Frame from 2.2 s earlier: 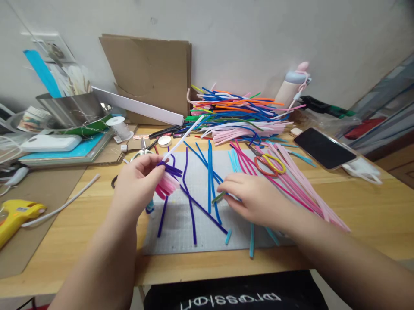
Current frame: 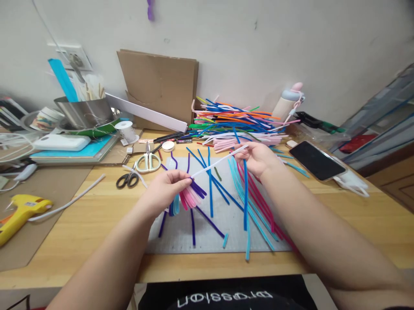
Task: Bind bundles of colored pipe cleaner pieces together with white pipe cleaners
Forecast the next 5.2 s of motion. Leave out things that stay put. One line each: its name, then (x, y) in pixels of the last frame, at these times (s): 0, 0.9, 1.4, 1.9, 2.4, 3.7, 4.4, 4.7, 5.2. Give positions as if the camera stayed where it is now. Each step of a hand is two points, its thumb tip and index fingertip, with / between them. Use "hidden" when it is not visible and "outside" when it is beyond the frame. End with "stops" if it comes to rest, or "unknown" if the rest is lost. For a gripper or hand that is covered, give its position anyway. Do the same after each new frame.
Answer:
multicolored pipe cleaner bundle on a white stem: (186, 196) (205, 201) (201, 194) (196, 209) (195, 201) (202, 209) (204, 214) stops
long blue pipe cleaner: (246, 185) (236, 252) (238, 240) (235, 245) (252, 233) (251, 242) (252, 250) (246, 240) (248, 241)
left hand: (195, 180)/(191, 183) (204, 185)/(209, 178) (196, 180)/(196, 178) (206, 189)/(206, 190) (203, 184)/(201, 185) (209, 192)/(208, 195) (212, 199)/(210, 203) stops
right hand: (236, 148)/(241, 145) (200, 200)/(205, 208) (208, 194)/(213, 197) (200, 203)/(204, 207) (216, 193)/(214, 196) (214, 195)/(214, 191) (213, 195)/(215, 198) (218, 190)/(218, 192) (213, 192)/(215, 196)

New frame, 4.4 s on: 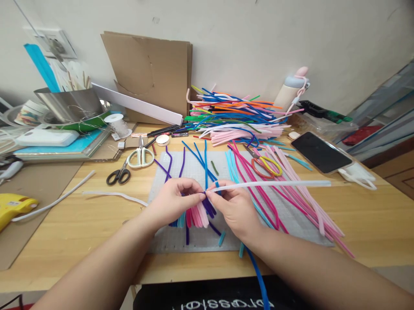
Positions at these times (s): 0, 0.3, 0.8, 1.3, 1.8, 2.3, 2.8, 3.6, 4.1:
multicolored pipe cleaner bundle on a white stem: (197, 213) (198, 210) (197, 211) (196, 214) (195, 217) (195, 218) (198, 218) (200, 203) (200, 203)
long blue pipe cleaner: (248, 251) (242, 241) (243, 242) (244, 245) (249, 251) (245, 250) (243, 250) (242, 250) (245, 255)
right hand: (207, 192)/(208, 195) (211, 186)/(212, 188) (206, 189)/(209, 192) (206, 187)/(209, 194) (208, 188)/(209, 196) (208, 188)/(210, 195) (207, 189)/(210, 197) (204, 191)/(211, 199) (203, 194)/(207, 203)

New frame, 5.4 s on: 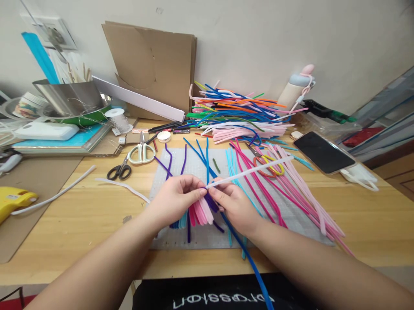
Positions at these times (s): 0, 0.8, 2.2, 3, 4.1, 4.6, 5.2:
long blue pipe cleaner: (243, 246) (246, 247) (250, 249) (250, 250) (260, 256) (251, 182) (254, 180)
left hand: (208, 191)/(205, 193) (204, 185)/(202, 185) (208, 188)/(207, 188) (208, 187)/(204, 191) (207, 189)/(202, 195) (207, 194)/(206, 204) (208, 195)/(203, 200)
right hand: (208, 188)/(209, 195) (204, 191)/(204, 194) (209, 188)/(209, 188) (207, 192)/(205, 192) (210, 197)/(211, 204) (213, 196)/(210, 205) (215, 201)/(210, 206)

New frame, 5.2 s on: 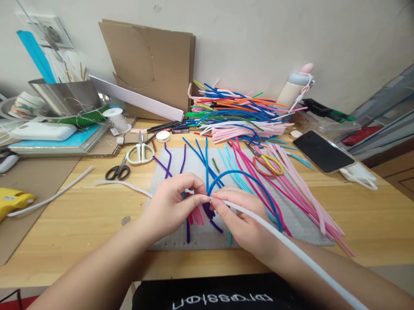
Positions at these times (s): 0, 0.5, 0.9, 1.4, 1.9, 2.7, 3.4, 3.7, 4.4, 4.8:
long blue pipe cleaner: (253, 180) (257, 167) (259, 154) (180, 132) (160, 145) (113, 160) (182, 252) (187, 252) (196, 257) (196, 257)
left hand: (207, 195)/(202, 201) (210, 202)/(199, 197) (210, 195)/(204, 196) (210, 195)/(202, 195) (209, 192)/(200, 191) (207, 194)/(206, 194) (210, 192)/(206, 191) (211, 195)/(204, 192) (212, 199)/(206, 199) (208, 190)/(204, 193)
right hand: (214, 202)/(209, 207) (215, 208)/(206, 214) (210, 199)/(211, 208) (209, 203)/(209, 210) (208, 200)/(207, 200) (212, 195)/(216, 202) (209, 195)/(206, 199) (209, 197)/(204, 201) (208, 200)/(211, 207) (209, 196)/(207, 201)

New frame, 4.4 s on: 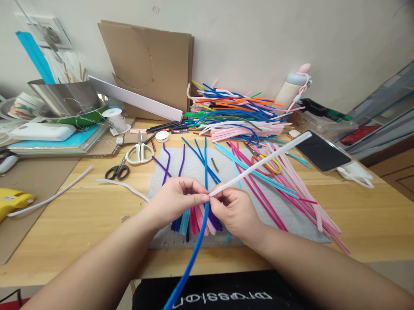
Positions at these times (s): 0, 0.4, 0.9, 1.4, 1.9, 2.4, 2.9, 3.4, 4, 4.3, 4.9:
multicolored pipe cleaner bundle on a white stem: (196, 217) (194, 213) (195, 212) (193, 214) (192, 204) (192, 204) (191, 204) (189, 204) (188, 202) (185, 199) (187, 193)
long blue pipe cleaner: (195, 254) (195, 254) (196, 254) (191, 254) (204, 256) (225, 256) (226, 256) (224, 256) (226, 256) (222, 253) (223, 246)
left hand: (211, 198)/(205, 197) (207, 189)/(203, 191) (207, 193)/(205, 188) (207, 194)/(205, 197) (202, 183)/(201, 184) (204, 184)/(200, 183) (203, 184)/(199, 185) (201, 183)/(197, 187) (199, 180)/(196, 183) (195, 176)/(191, 182) (191, 172)/(190, 177)
right hand: (207, 198)/(210, 206) (208, 194)/(205, 200) (202, 195)/(203, 191) (201, 201)/(213, 192) (205, 204)/(209, 203) (203, 195)/(210, 197) (202, 199)/(207, 199) (201, 203)/(206, 198) (202, 196)/(206, 193) (201, 197)/(207, 198) (200, 208)/(202, 208)

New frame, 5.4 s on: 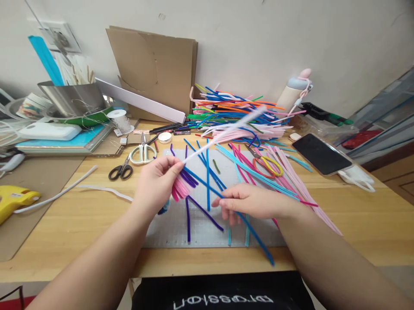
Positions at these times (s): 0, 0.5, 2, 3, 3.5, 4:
multicolored pipe cleaner bundle on a white stem: (181, 185) (195, 196) (188, 197) (188, 203) (188, 205) (166, 191)
long blue pipe cleaner: (233, 208) (241, 234) (235, 229) (232, 232) (233, 233) (208, 197)
left hand: (183, 163)/(182, 169) (198, 178)/(196, 181) (204, 182)/(198, 188) (203, 186)/(199, 195) (205, 188)/(200, 195) (178, 166)/(179, 175)
right hand: (214, 199)/(217, 208) (199, 199)/(206, 207) (206, 195)/(209, 193) (207, 208)/(210, 201) (207, 207)/(212, 201) (277, 217)/(254, 208)

